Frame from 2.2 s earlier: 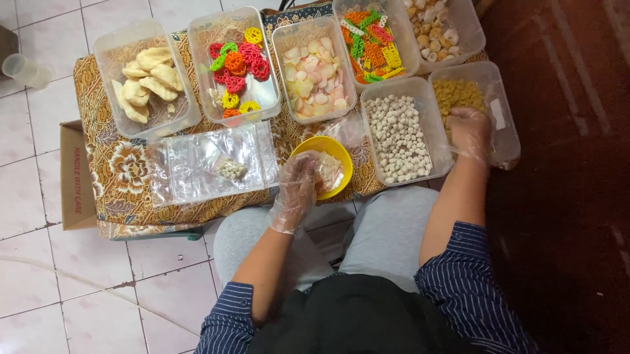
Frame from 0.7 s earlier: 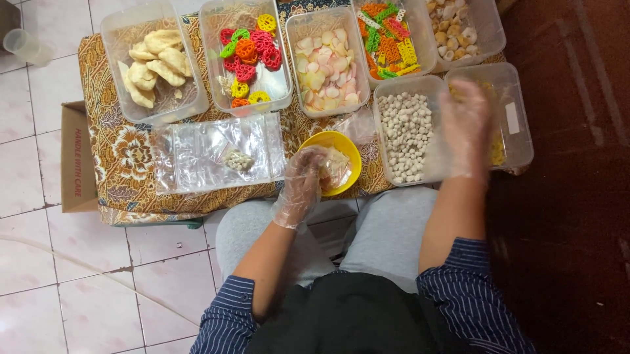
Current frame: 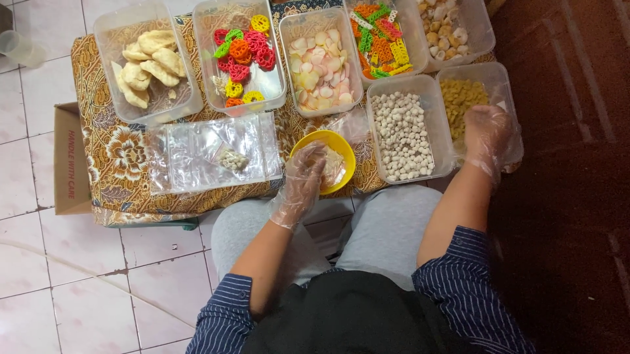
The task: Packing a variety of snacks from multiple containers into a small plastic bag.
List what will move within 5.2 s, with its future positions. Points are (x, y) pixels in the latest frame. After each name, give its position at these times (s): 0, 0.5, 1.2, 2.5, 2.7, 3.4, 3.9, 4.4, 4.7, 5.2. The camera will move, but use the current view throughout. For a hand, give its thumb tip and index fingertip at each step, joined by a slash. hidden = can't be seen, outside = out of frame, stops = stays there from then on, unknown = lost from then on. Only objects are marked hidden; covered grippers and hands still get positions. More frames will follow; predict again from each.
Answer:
right hand: (466, 115)/(471, 108) (322, 153)/(320, 148) (382, 100)/(387, 83) (321, 137)/(322, 130) (419, 95)/(431, 79) (471, 120)/(470, 120) (318, 147)/(318, 146) (326, 144)/(328, 128) (462, 113)/(476, 109) (464, 114)/(465, 113)

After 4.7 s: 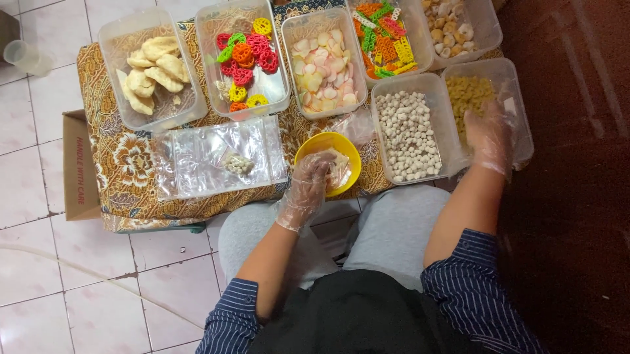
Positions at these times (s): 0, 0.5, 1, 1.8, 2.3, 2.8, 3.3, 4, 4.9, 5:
left hand: (327, 163)/(334, 155) (328, 166)/(318, 143) (339, 161)/(330, 136) (330, 166)/(320, 149) (330, 167)/(319, 148) (319, 166)/(324, 156) (320, 167)/(326, 157) (333, 166)/(319, 148) stops
right hand: (468, 110)/(482, 106) (470, 111)/(471, 110) (311, 157)/(317, 158) (460, 123)/(464, 117) (346, 135)/(345, 126) (452, 99)/(463, 87) (473, 119)/(470, 117) (327, 149)/(325, 137) (466, 119)/(474, 109) (458, 112)/(467, 100)

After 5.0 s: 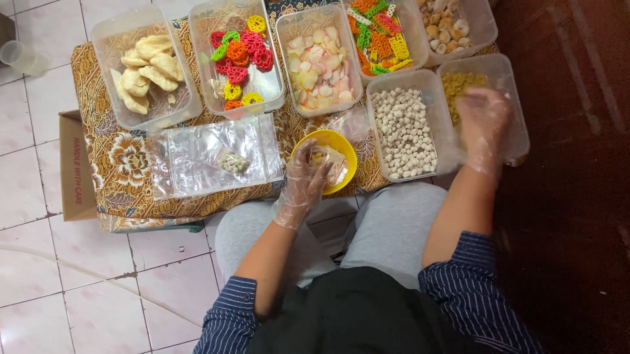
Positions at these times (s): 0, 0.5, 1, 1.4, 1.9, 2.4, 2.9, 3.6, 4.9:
left hand: (330, 163)/(315, 142) (326, 166)/(313, 137) (331, 160)/(323, 145) (335, 158)/(328, 146) (328, 153)/(324, 142) (333, 158)/(323, 141) (329, 163)/(316, 139) (330, 160)/(317, 139) (322, 154)/(320, 150)
right hand: (457, 105)/(466, 93) (318, 156)/(324, 155) (328, 153)/(329, 151) (331, 150)/(325, 148) (329, 149)/(329, 146) (327, 150)/(327, 149) (449, 134)/(455, 118) (432, 102)/(449, 84) (321, 164)/(318, 146)

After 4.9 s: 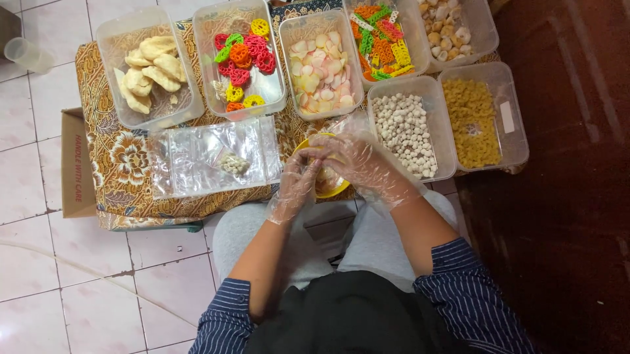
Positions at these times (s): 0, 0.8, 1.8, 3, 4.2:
small clear bag for yellow macaroni: (321, 169) (322, 169) (317, 179) (225, 180) (225, 180)
long clear plastic bag: (217, 157) (217, 157) (217, 157) (222, 154) (243, 244)
left hand: (322, 157)/(320, 152) (324, 160)/(326, 154) (318, 161)/(315, 159) (185, 180)/(144, 179) (217, 262)/(217, 257)
right hand: (320, 166)/(318, 148) (325, 156)/(320, 140) (310, 151)/(311, 141) (337, 169)/(338, 156) (302, 251)/(294, 232)

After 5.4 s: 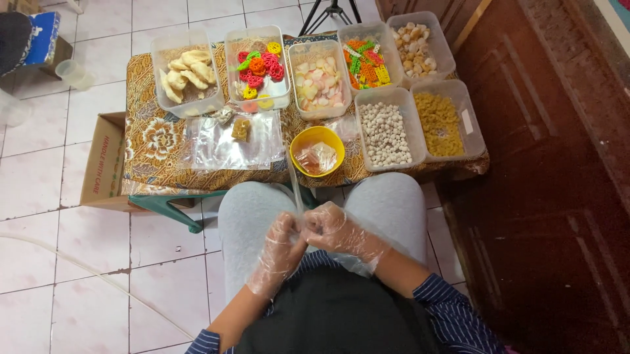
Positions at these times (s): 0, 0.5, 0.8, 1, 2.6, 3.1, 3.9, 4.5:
long clear plastic bag: (294, 182) (284, 177) (298, 187) (314, 181) (294, 208) (314, 270) (268, 194) (297, 175)
left hand: (304, 228)/(296, 229) (290, 224)/(286, 233) (314, 220)/(315, 228) (339, 236)/(338, 240) (251, 214)/(252, 206) (330, 264)/(357, 230) (270, 196)/(270, 176) (301, 163)/(289, 143)
right hand: (302, 229)/(317, 230) (308, 214)/(310, 221) (302, 200)/(293, 180) (298, 164)/(286, 150) (345, 227)/(322, 206) (355, 275)/(342, 283) (310, 78)/(314, 51) (317, 86)/(316, 85)

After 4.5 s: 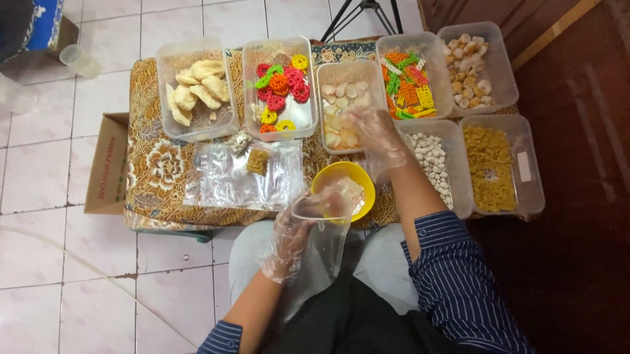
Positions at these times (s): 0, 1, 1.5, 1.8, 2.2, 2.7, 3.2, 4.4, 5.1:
long clear plastic bag: (317, 241) (321, 227) stops
left hand: (322, 217)/(309, 191) (318, 207)/(300, 185) (321, 208)/(300, 184) (317, 204)/(297, 181) (318, 205)/(298, 181) (321, 207)/(301, 182) (320, 210)/(300, 183) stops
right hand: (346, 120)/(344, 117) (341, 173)/(335, 165) (345, 130)/(338, 123) (348, 138)/(346, 126) (355, 125)/(354, 120) (341, 124)/(339, 123) (328, 160)/(322, 161) (327, 162)/(323, 160) (335, 136)/(334, 135)

